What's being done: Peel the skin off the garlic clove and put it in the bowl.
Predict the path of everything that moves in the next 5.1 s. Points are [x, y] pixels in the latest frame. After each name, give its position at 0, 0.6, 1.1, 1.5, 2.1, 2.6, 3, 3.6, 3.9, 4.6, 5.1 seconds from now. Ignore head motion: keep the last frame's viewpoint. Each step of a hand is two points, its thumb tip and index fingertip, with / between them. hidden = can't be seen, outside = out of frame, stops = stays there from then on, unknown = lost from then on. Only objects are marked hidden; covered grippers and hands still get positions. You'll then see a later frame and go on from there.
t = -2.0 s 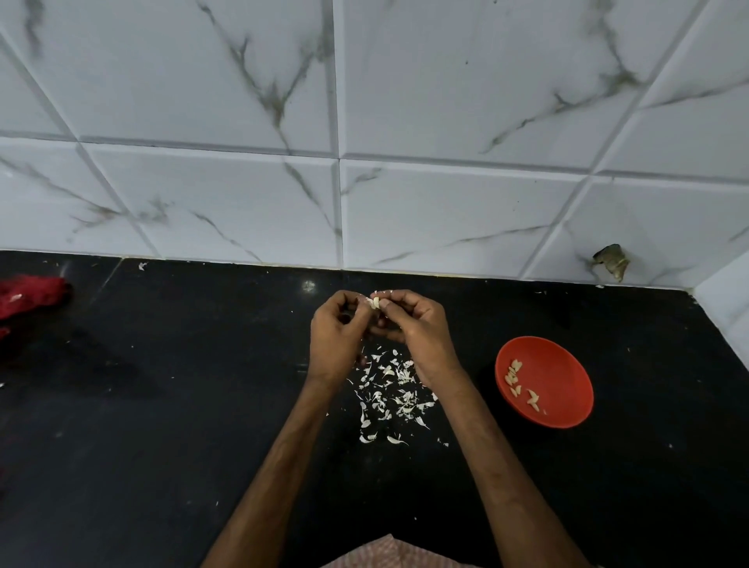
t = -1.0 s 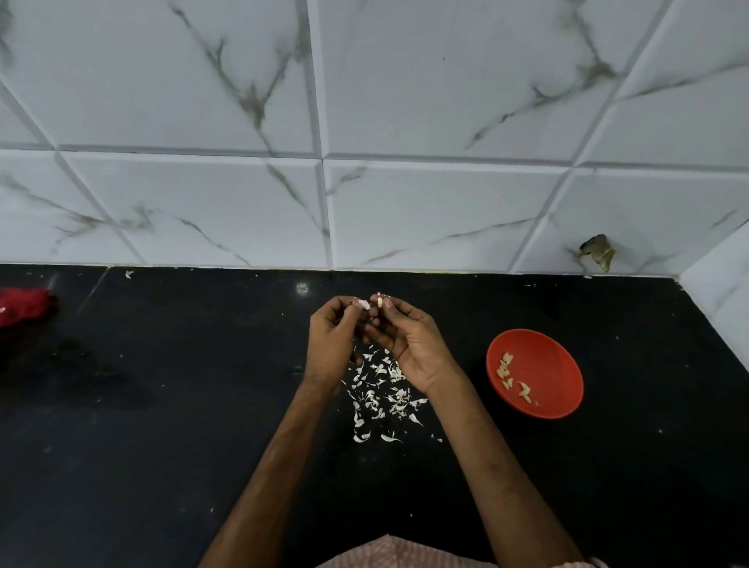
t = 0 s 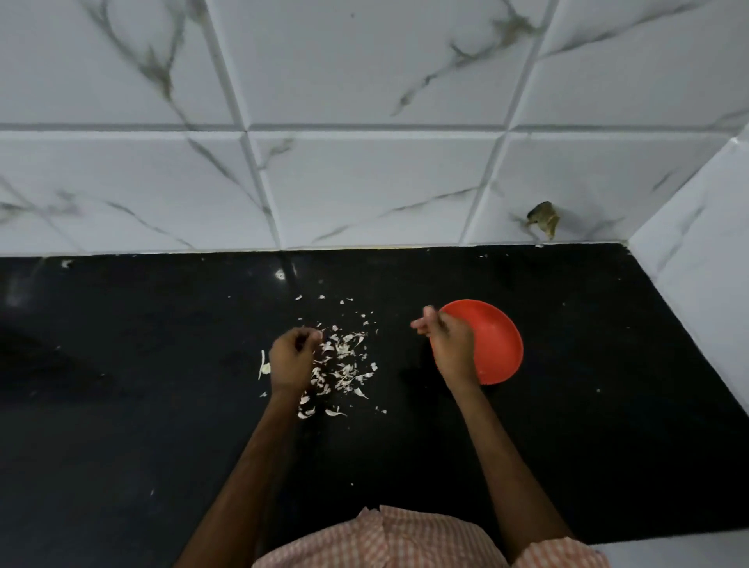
garlic clove: [332, 412] [328, 398] [314, 367] [316, 360] [314, 356] [305, 344] [314, 338] [319, 342] [318, 337] [313, 330] [314, 325]
left hand: [317, 335]/[320, 337] [305, 369]/[301, 377] [311, 368]/[313, 372] [314, 364]/[314, 373] [310, 359]/[316, 370] [302, 349]/[311, 360] [291, 341]/[295, 364] [318, 345]/[315, 355] [317, 342]/[319, 351] [307, 332]/[312, 348] [301, 330]/[307, 345]
right hand: [427, 309]/[414, 323] [330, 397]/[331, 395] [323, 365]/[318, 366] [326, 361]/[323, 364] [324, 353]/[320, 353] [313, 346]/[309, 344] [322, 338]/[317, 333] [328, 336]/[327, 355] [325, 328]/[323, 355] [323, 326]/[319, 341] [321, 319]/[313, 339]

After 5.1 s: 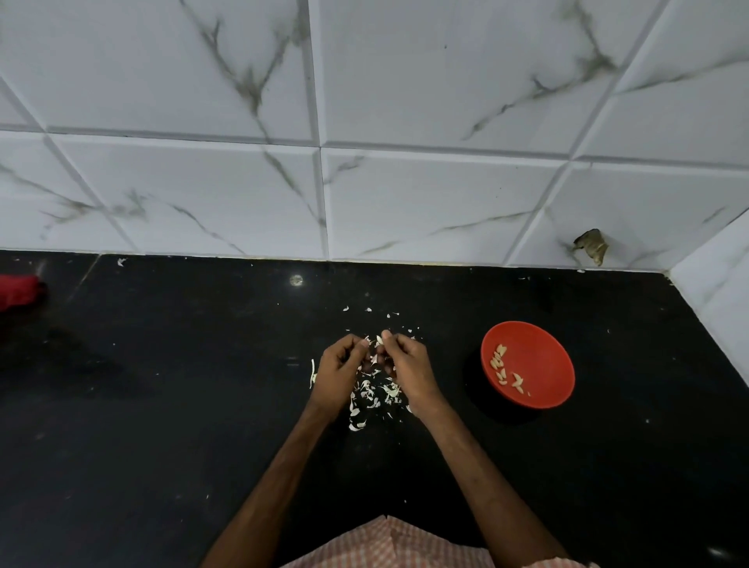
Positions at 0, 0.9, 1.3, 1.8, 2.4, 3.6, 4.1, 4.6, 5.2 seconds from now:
left hand: [363, 343]/[370, 358] [361, 362]/[357, 363] [363, 340]/[354, 366] [377, 347]/[372, 331] [370, 344]/[348, 329] [371, 388]/[377, 384] [346, 457]/[352, 448] [357, 421]/[349, 404] [355, 398]/[354, 397]
right hand: [384, 333]/[375, 353] [382, 350]/[385, 340] [382, 347]/[384, 338] [382, 347]/[386, 339] [397, 332]/[408, 325] [480, 346]/[472, 338] [390, 409]/[377, 386] [381, 394]/[374, 387] [386, 425]/[385, 415]

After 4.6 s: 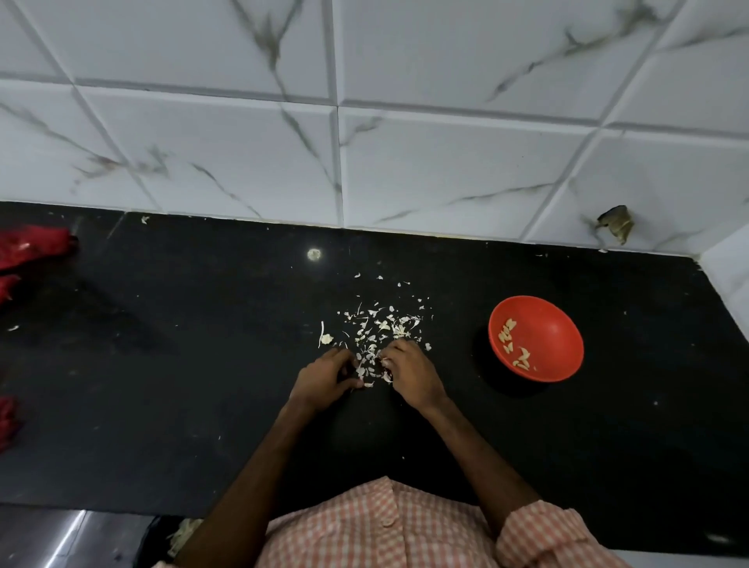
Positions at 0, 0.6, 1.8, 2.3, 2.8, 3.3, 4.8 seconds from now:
garlic clove: hidden hidden [382, 339] [380, 328] [382, 326] [386, 324] [389, 319]
left hand: [361, 382]/[355, 365] [360, 360]/[360, 359] [383, 347]/[380, 360] [381, 335]/[381, 347] [382, 338]/[380, 330] [384, 326]/[378, 336] [383, 321]/[383, 316]
right hand: [386, 358]/[380, 351] [389, 388]/[389, 378] [393, 343]/[387, 339] [386, 327]/[383, 329] [388, 326]/[386, 322] [391, 324]/[390, 328] [396, 315]/[390, 332]

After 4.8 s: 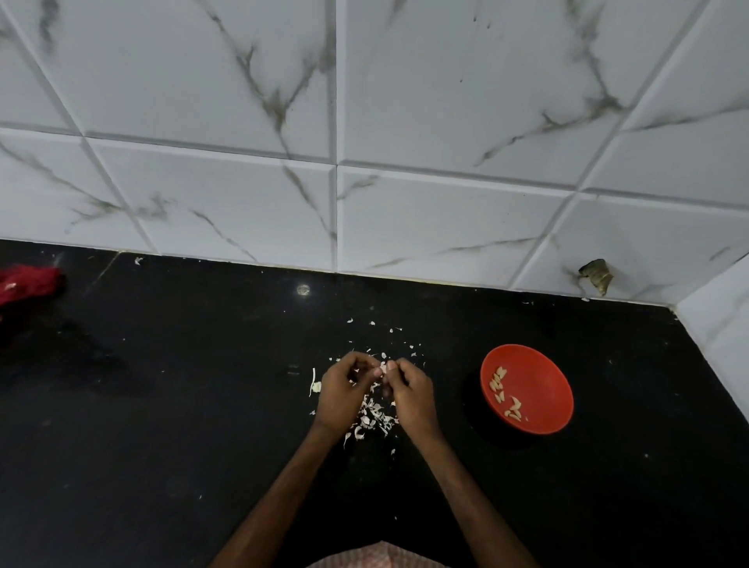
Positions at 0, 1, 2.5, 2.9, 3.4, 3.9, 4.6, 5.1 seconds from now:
garlic clove: [383, 369] [380, 363] [380, 363] [381, 365] [378, 364] [386, 358] [384, 352] [384, 348]
left hand: [377, 371]/[377, 367] [379, 368]/[375, 364] [376, 363]/[372, 362] [379, 369]/[375, 369] [376, 362]/[375, 372] [360, 371]/[360, 376] [331, 332]/[377, 332] [348, 329]/[379, 330]
right hand: [390, 365]/[383, 383] [389, 362]/[387, 355] [383, 369]/[381, 364] [382, 371]/[381, 371] [379, 370]/[380, 365] [387, 362]/[386, 355] [386, 342]/[388, 375] [376, 351]/[373, 352]

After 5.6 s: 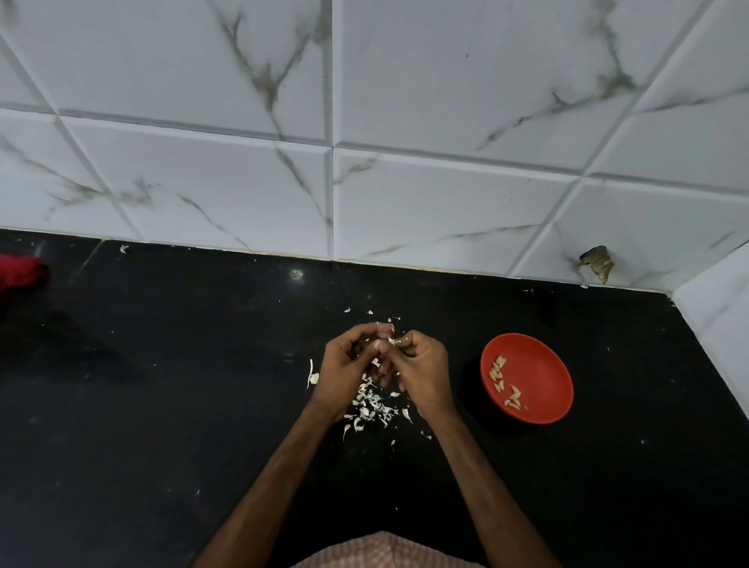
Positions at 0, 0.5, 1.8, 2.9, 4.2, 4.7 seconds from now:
garlic clove: [391, 341] [387, 344] [378, 340] [379, 336] [387, 338] [499, 362]
left hand: [382, 344]/[388, 329] [383, 342]/[377, 317] [377, 344]/[365, 331] [376, 342]/[366, 330] [379, 343]/[356, 329] [492, 366]/[478, 344]
right hand: [380, 341]/[390, 354] [377, 345]/[392, 358] [384, 341]/[390, 321] [382, 341]/[395, 314] [385, 348]/[403, 322] [537, 371]/[552, 364]

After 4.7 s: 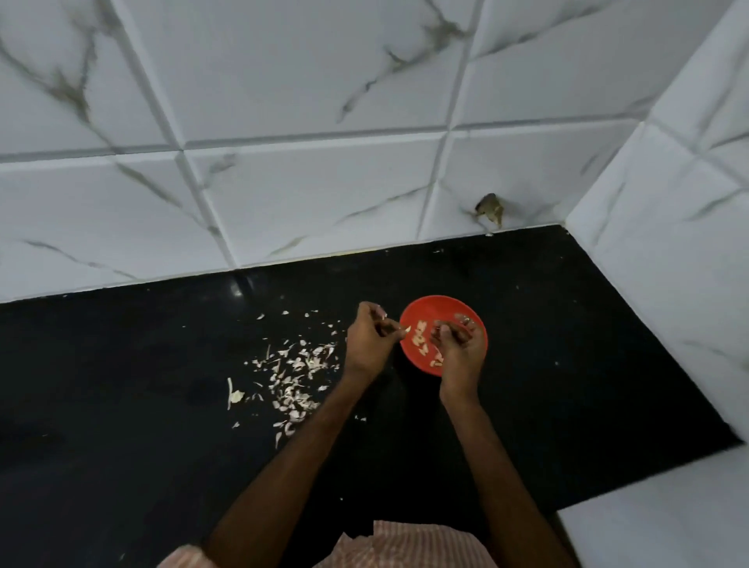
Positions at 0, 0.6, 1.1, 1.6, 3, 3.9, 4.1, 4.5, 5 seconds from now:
left hand: [403, 335]/[383, 317] [326, 367]/[331, 368] [284, 435]/[282, 430] [259, 386]/[260, 382] [290, 423]/[284, 415] [285, 376]/[284, 376] [294, 378]/[293, 372] [293, 365]/[301, 381] [291, 368]/[289, 378]
right hand: [443, 328]/[457, 317] [347, 378]/[349, 353] [314, 410]/[300, 408] [318, 368]/[310, 358] [309, 397]/[308, 391] [328, 370]/[321, 362] [321, 377]/[319, 370] [309, 370]/[304, 364] [304, 368]/[300, 368]

